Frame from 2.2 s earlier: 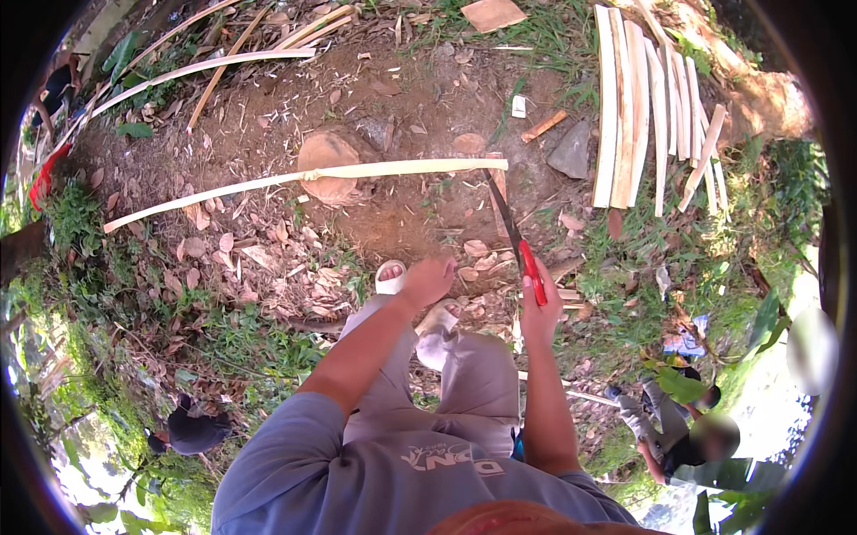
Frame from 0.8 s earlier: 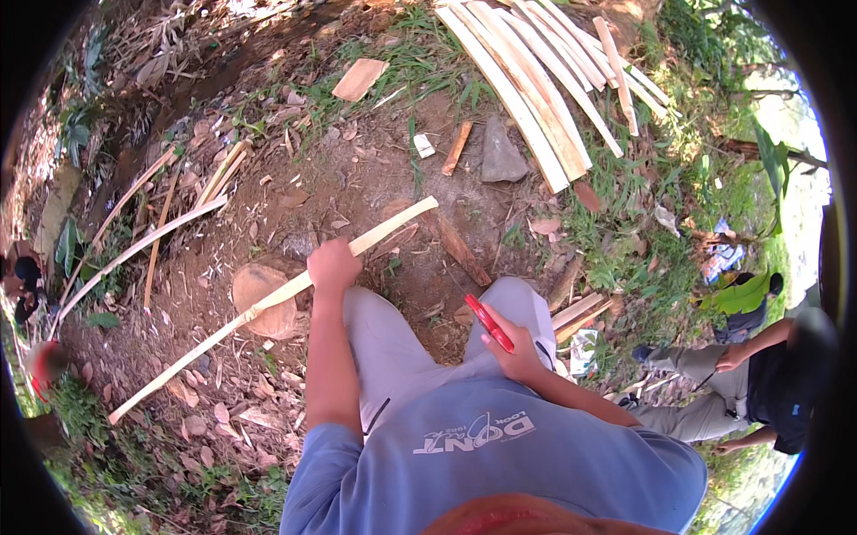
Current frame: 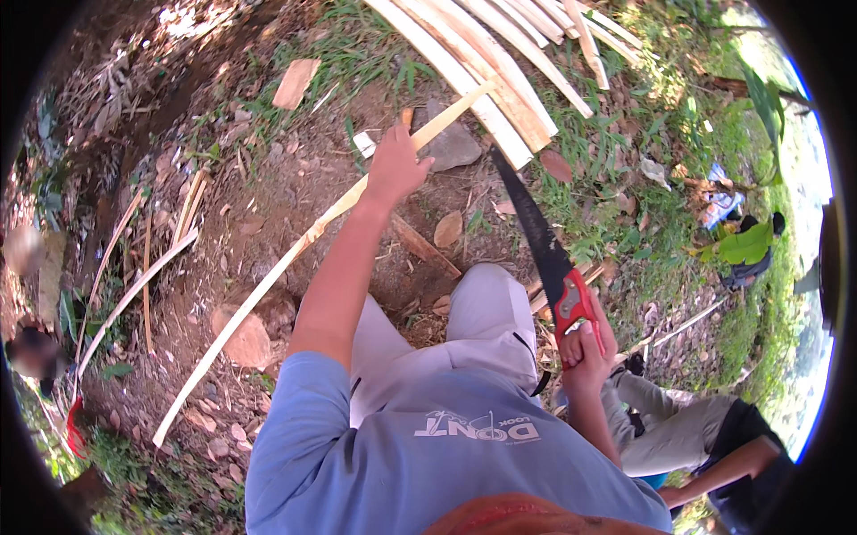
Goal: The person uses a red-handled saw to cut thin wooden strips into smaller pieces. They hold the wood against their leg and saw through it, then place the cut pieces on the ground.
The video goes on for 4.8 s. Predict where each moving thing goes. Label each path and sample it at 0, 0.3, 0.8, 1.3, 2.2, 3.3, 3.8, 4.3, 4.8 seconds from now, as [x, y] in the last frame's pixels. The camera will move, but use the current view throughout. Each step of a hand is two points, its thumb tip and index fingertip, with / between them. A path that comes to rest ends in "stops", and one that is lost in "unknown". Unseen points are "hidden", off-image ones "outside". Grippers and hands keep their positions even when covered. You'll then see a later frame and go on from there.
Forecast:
red-handled pruning saw: [553, 265] [589, 223] [359, 211] [333, 209] [373, 213] [506, 276] [447, 261] [431, 276] [432, 269]
long pale wooden strip: [279, 270] [263, 286] [260, 299] [265, 315] [253, 290] [218, 284] stops
short tapered wooden strip: [408, 144] [398, 157] [402, 176] [410, 191] [425, 202] [432, 196] [317, 229] [334, 229] [336, 233]
left hand: [431, 158]/[406, 125] [343, 231]/[305, 198] [333, 239]/[325, 244] [331, 253]/[326, 259] [346, 259]/[326, 253] [373, 231]/[370, 223] [275, 274]/[272, 268] [287, 282]/[283, 275] [324, 261]/[315, 243]
right hand: [587, 325]/[590, 295] [619, 334]/[630, 289] [405, 254]/[407, 218] [369, 244]/[365, 218] [408, 250]/[408, 225] [534, 328]/[542, 301] [497, 316]/[496, 282] [470, 321]/[472, 289] [470, 311]/[471, 283]

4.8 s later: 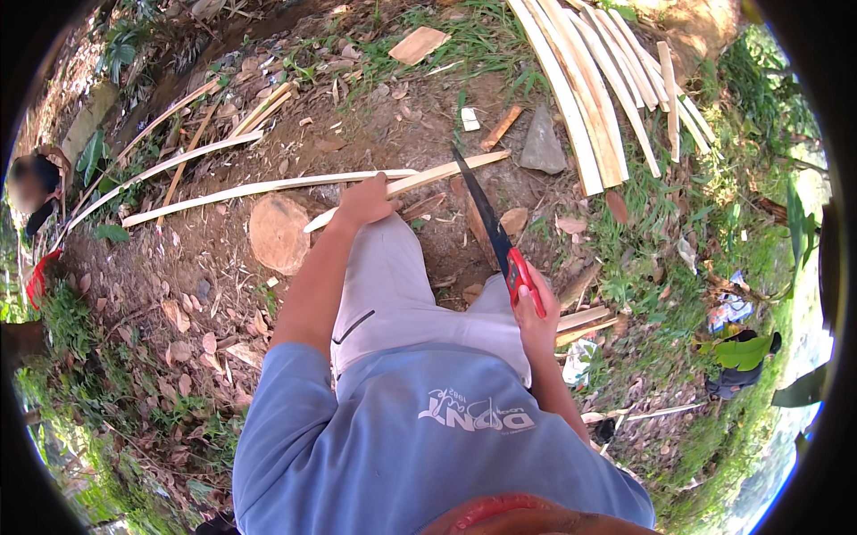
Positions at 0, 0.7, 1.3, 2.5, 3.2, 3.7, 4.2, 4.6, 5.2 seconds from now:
red-handled pruning saw: [499, 238] [443, 170] [429, 161] [422, 152] [487, 246] [420, 148] [474, 237] [436, 172] [492, 253]
left hand: [387, 203]/[383, 184] [389, 195]/[388, 197] stops
right hand: [522, 286]/[528, 264] [473, 203]/[474, 185] [456, 200]/[455, 188] [448, 185]/[448, 171] [531, 304]/[526, 284] [436, 177]/[439, 160] [514, 291]/[510, 273] [467, 222]/[465, 204] [537, 310]/[532, 292]

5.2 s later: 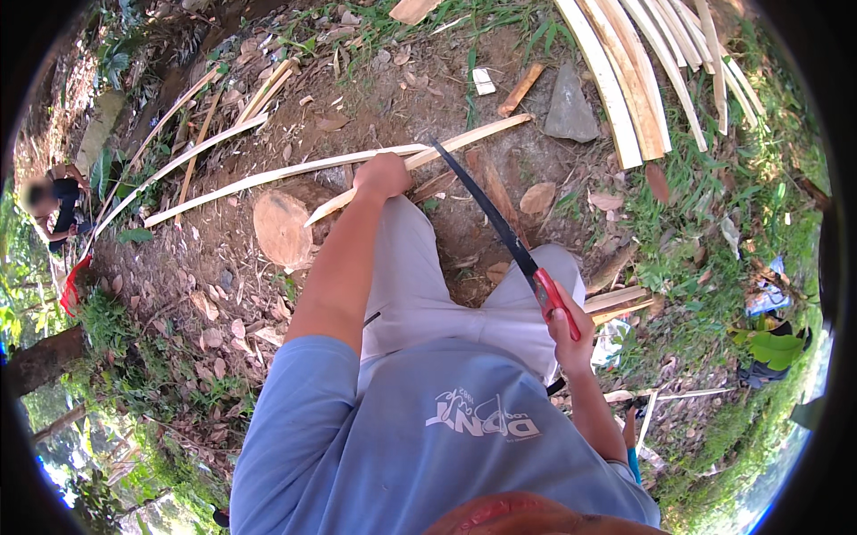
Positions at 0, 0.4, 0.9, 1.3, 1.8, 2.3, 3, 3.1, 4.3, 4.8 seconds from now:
red-handled pruning saw: [512, 241] [438, 133] [497, 235] [453, 165] [473, 192] [499, 226] [514, 210] [514, 209] [425, 118] [440, 139]
right hand: [558, 309]/[555, 286] [462, 171]/[463, 149] [535, 297]/[536, 273] [488, 212]/[488, 188] [510, 249]/[509, 226] [544, 291]/[544, 267] [561, 267]/[557, 242] [563, 268]/[558, 243] [454, 140]/[452, 128] [474, 183]/[473, 165]

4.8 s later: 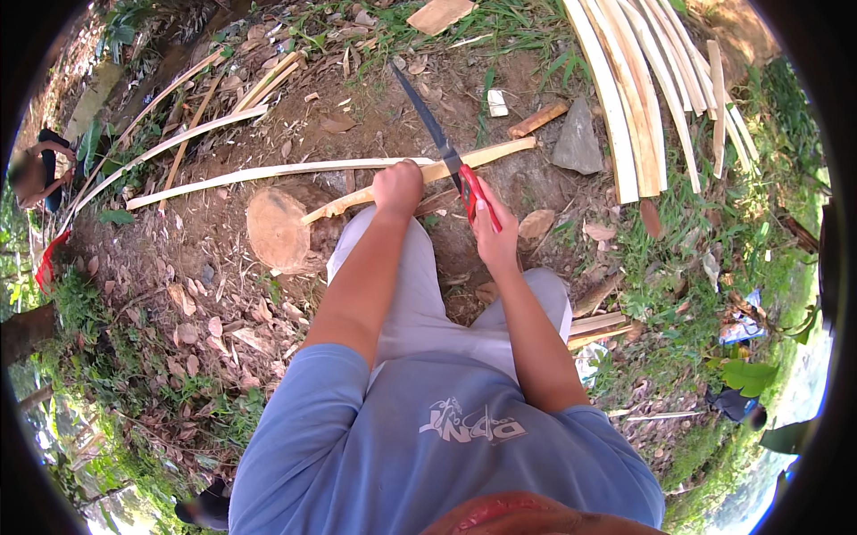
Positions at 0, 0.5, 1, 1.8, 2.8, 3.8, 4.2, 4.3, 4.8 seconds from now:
red-handled pruning saw: [450, 156] [502, 266] [513, 253] [498, 164] [444, 142] [449, 148] [476, 213] [494, 242] [447, 141]
right hand: [480, 205]/[479, 186] [536, 332]/[536, 308] [549, 320]/[548, 295] [533, 234]/[533, 203] [471, 176]/[471, 161] [479, 189]/[478, 173] [509, 271]/[511, 248] [527, 302]/[529, 278] [472, 180]/[473, 161]

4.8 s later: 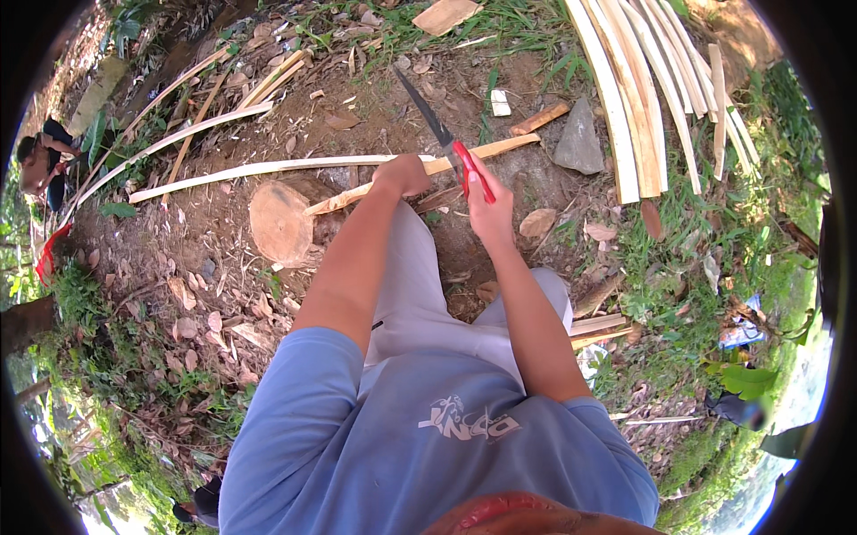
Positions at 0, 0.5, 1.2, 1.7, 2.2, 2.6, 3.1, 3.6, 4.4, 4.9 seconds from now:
red-handled pruning saw: [447, 139] [500, 247] [503, 241] [448, 137] [479, 210] [468, 186] [466, 176] [504, 248] [498, 250] [441, 129]
left hand: [415, 182]/[411, 180] [415, 186]/[410, 187] [427, 170]/[410, 164] [428, 170]/[413, 162] [431, 168]/[413, 167] [429, 169]/[412, 164] [428, 167]/[411, 164] [429, 168]/[411, 163] [429, 171]/[411, 167] [410, 170]/[408, 166]
right hand: [472, 178]/[473, 159] [534, 308]/[533, 287] [535, 298]/[536, 273] [469, 167]/[471, 151] [507, 261]/[511, 236] [497, 234]/[499, 213] [491, 226]/[493, 204] [534, 319]/[538, 286] [525, 323]/[534, 289] [459, 162]/[464, 143]

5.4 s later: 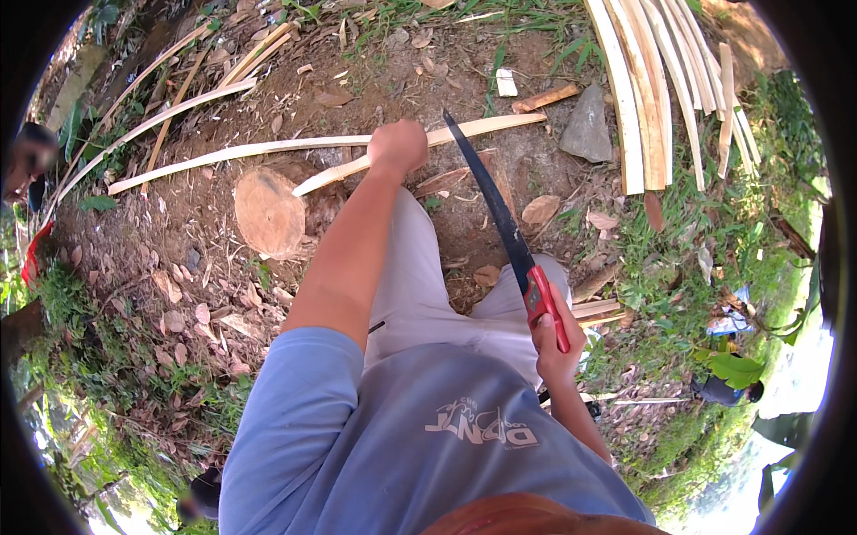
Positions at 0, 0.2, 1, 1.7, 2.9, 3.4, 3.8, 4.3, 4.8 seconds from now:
red-handled pruning saw: [514, 241] [482, 175] [484, 186] [504, 228] [453, 116] [531, 230] [506, 244] [445, 96] [496, 212]
right hand: [543, 311]/[549, 282] [515, 230]/[517, 206] [516, 250]/[519, 223] [534, 300]/[538, 273] [469, 156]/[473, 131] [571, 298]/[573, 271] [539, 310]/[546, 275] [459, 135]/[464, 113] [517, 267]/[524, 237]

